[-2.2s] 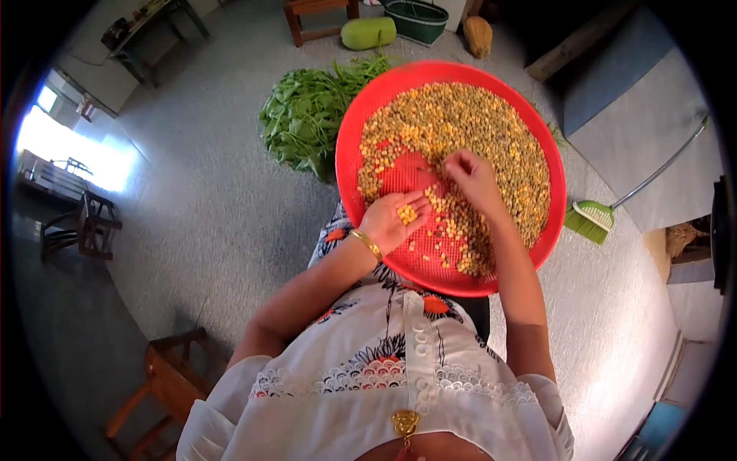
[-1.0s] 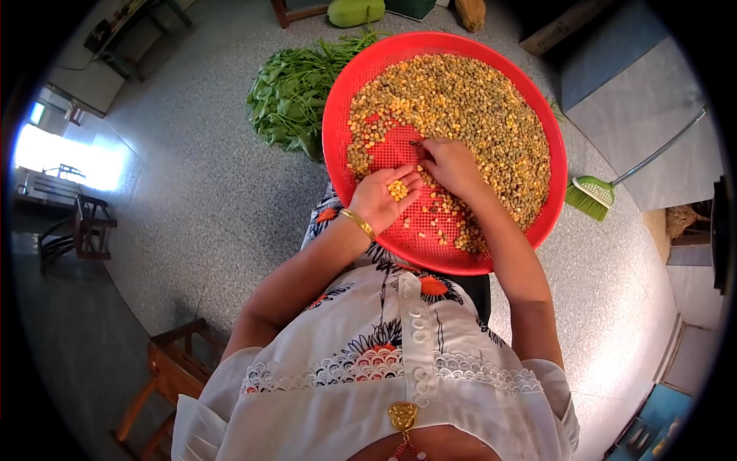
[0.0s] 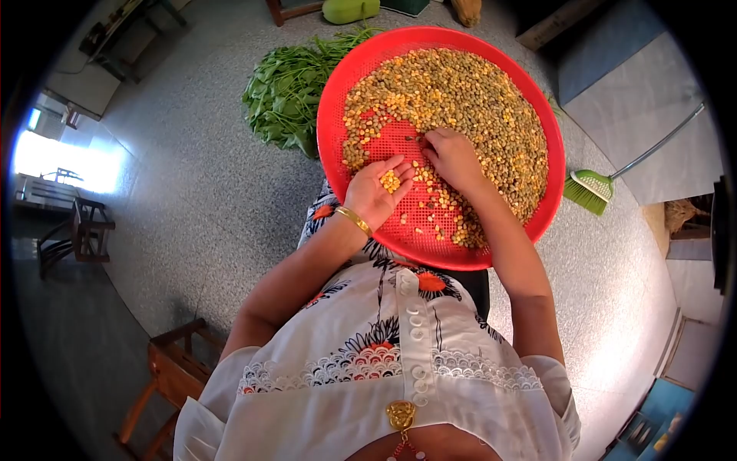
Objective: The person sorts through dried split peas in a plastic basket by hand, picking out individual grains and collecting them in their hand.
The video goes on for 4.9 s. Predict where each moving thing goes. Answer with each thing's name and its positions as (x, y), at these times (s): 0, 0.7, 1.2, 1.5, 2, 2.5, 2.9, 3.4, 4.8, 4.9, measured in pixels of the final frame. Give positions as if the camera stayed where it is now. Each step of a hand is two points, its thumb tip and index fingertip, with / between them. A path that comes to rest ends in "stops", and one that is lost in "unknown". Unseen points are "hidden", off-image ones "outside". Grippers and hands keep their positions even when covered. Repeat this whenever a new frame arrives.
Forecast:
right hand: (427, 150)/(429, 142) (421, 162)/(425, 154) (418, 153)/(418, 155) (446, 150)/(444, 147) (444, 166)/(445, 159) (453, 143)/(455, 140) (444, 161)/(446, 152) (441, 156)/(444, 151) (444, 169)/(449, 160) (440, 164)/(446, 157)

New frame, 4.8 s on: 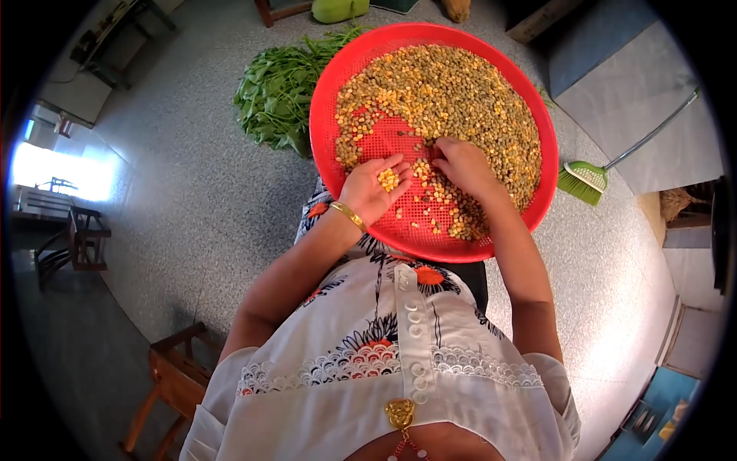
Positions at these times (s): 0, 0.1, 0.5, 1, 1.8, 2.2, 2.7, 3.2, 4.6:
right hand: (437, 162)/(442, 154) (434, 158)/(439, 151) (430, 167)/(433, 160) (419, 155)/(418, 148) (413, 160)/(414, 153) (418, 164)/(423, 158) (410, 159)/(412, 154) (413, 164)/(417, 156) (435, 163)/(439, 156)

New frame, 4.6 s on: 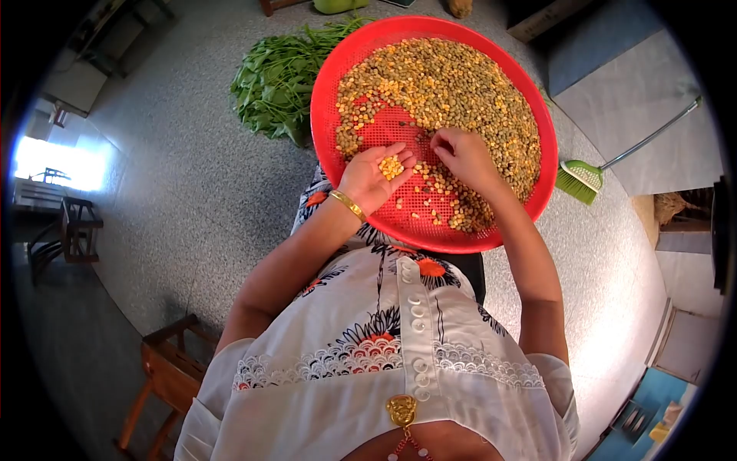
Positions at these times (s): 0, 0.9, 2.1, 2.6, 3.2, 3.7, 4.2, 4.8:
left hand: (387, 149)/(403, 146) (384, 145)/(397, 144) (382, 146)/(395, 144) (377, 142)/(389, 139) (387, 145)/(396, 143) stops
right hand: (437, 153)/(441, 147) (429, 163)/(428, 154) (416, 161)/(421, 153) (407, 162)/(410, 153) (415, 140)/(423, 136) (433, 167)/(436, 160) (420, 145)/(424, 141) (428, 160)/(426, 150)

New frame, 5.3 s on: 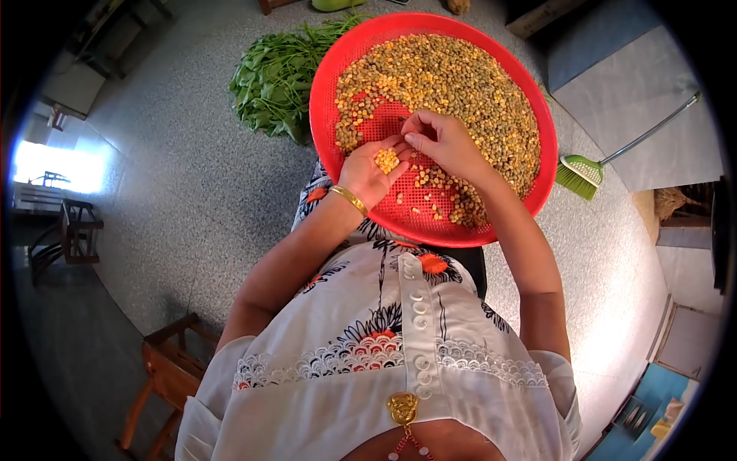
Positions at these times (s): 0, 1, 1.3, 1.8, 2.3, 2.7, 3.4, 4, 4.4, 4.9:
right hand: (408, 143)/(411, 136) (424, 171)/(428, 161) (423, 160)/(426, 149) (417, 167)/(418, 156) (413, 147)/(416, 140) (429, 182)/(431, 173) (426, 171)/(428, 163) (421, 154)/(425, 148) (424, 186)/(426, 177) (422, 165)/(425, 157)

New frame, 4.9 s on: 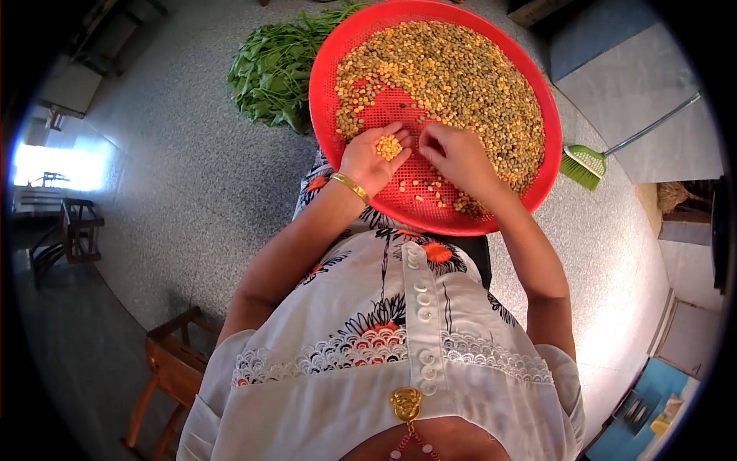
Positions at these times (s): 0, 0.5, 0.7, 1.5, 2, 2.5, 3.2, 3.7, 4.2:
handful of yellow split peas: (388, 148) (389, 147) (387, 146) (390, 148) (395, 150) (449, 142) (437, 156) (436, 155) (431, 150)
left hand: (386, 128)/(400, 124) (385, 128)/(401, 125) (384, 127)/(398, 124) (385, 129)/(402, 126) (396, 129)/(410, 128) (450, 122)/(460, 124) (436, 134)/(443, 139) (441, 136)/(448, 138) (431, 123)/(436, 132)
right hand: (425, 152)/(429, 144) (421, 180)/(420, 168) (414, 187)/(412, 177) (443, 129)/(444, 123) (460, 132)/(465, 125) (466, 131)/(466, 123) (500, 145)/(514, 130) (455, 69)/(457, 50) (464, 99)/(466, 95)

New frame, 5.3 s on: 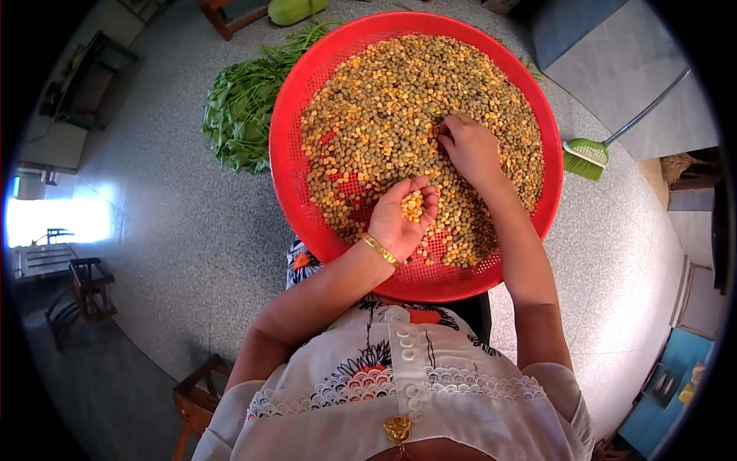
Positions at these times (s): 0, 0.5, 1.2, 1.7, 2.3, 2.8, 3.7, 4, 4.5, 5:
left hand: (409, 181)/(422, 181) (401, 178)/(413, 179) (419, 185)/(427, 197) (418, 186)/(426, 196) (407, 182)/(425, 180) (410, 180)/(426, 178) (424, 182)/(434, 196) (426, 188)/(436, 197) (414, 182)/(430, 182) (414, 183)/(431, 183)
right hand: (447, 137)/(451, 132) (436, 133)/(430, 117) (454, 133)/(453, 125) (446, 140)/(448, 132) (451, 151)/(453, 145) (433, 171)/(430, 164) (451, 132)/(453, 126) (443, 132)/(446, 125) (438, 138)/(442, 137) (435, 145)/(439, 140)

